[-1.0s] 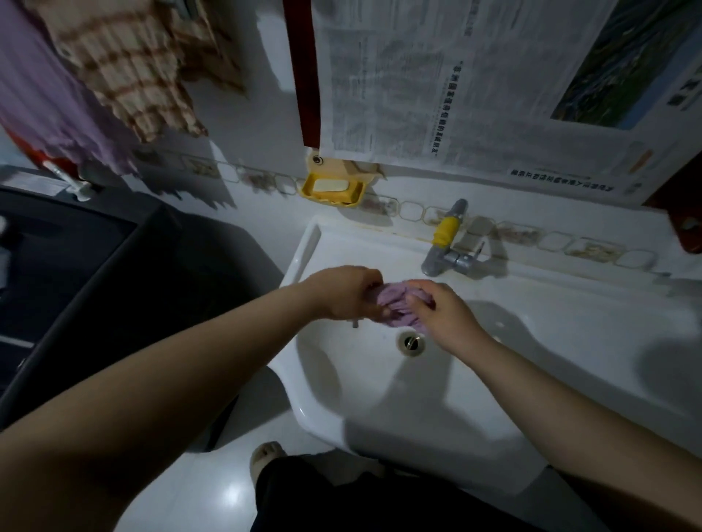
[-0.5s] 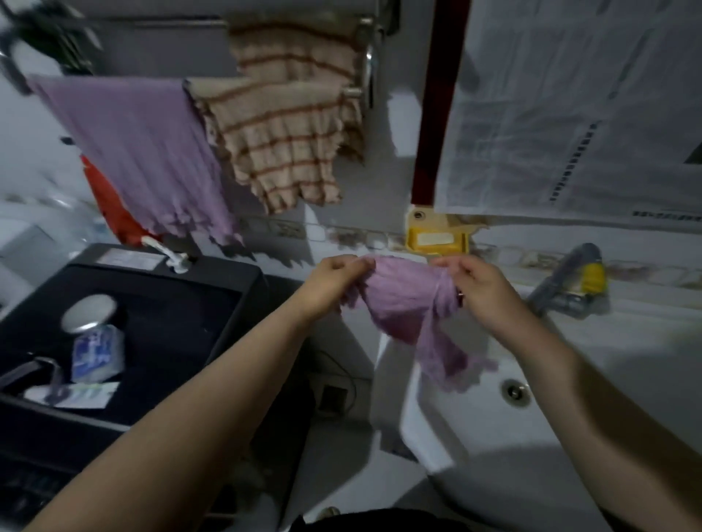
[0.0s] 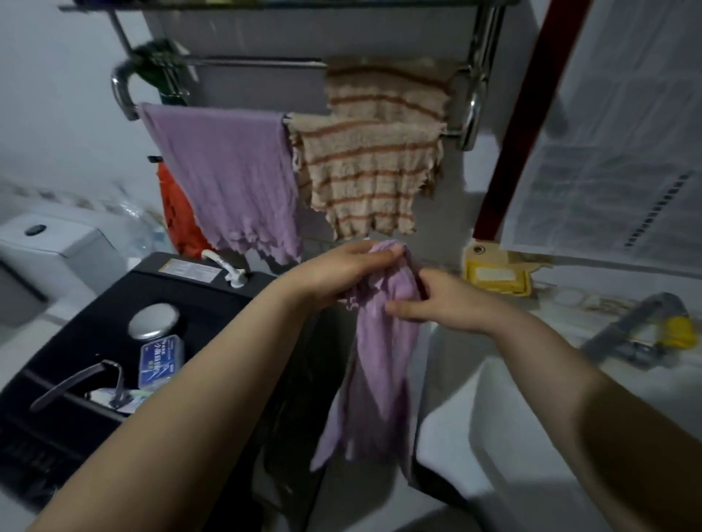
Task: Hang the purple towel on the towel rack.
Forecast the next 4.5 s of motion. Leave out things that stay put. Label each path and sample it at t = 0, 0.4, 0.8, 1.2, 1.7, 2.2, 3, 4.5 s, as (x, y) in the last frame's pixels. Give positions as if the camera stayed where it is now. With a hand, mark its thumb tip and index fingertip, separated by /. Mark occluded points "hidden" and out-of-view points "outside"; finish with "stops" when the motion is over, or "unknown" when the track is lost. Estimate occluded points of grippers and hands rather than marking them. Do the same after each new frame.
purple towel: (382, 351) (384, 295) (382, 331) (382, 304) (258, 287) (236, 159) (188, 74) (258, 86)
left hand: (401, 250)/(399, 268) (349, 271)/(358, 246) (368, 293)/(368, 286) (295, 299)/(299, 293) (290, 238)/(305, 206) (173, 73)/(168, 33) (159, 49)/(160, 24) (212, 85)/(199, 95)
right hand: (383, 308)/(383, 293) (403, 242)/(415, 252) (425, 281)/(412, 284) (408, 264)/(399, 275) (291, 181)/(287, 185) (257, 269)/(272, 264) (229, 57)/(257, 68) (298, 60)/(319, 59)

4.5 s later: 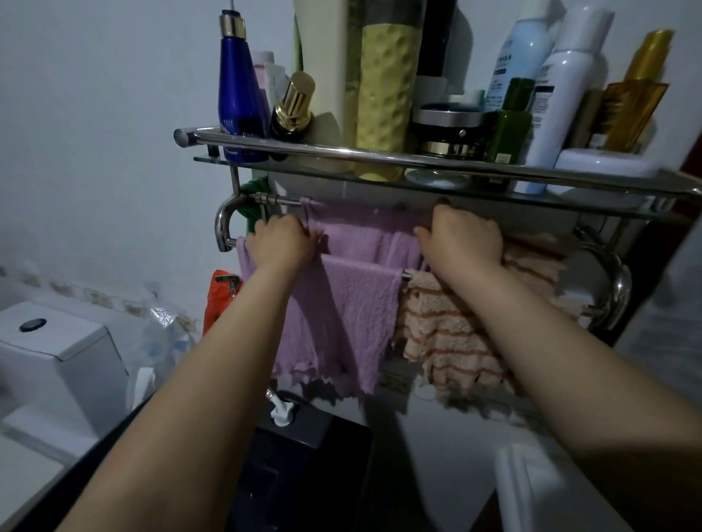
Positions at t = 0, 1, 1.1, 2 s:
left hand: (314, 225)/(293, 229) (295, 208)/(288, 190) (289, 200)/(277, 189) (326, 211)/(312, 202)
right hand: (422, 221)/(438, 219) (423, 236)/(431, 219) (431, 234)/(435, 218) (424, 245)/(430, 217)

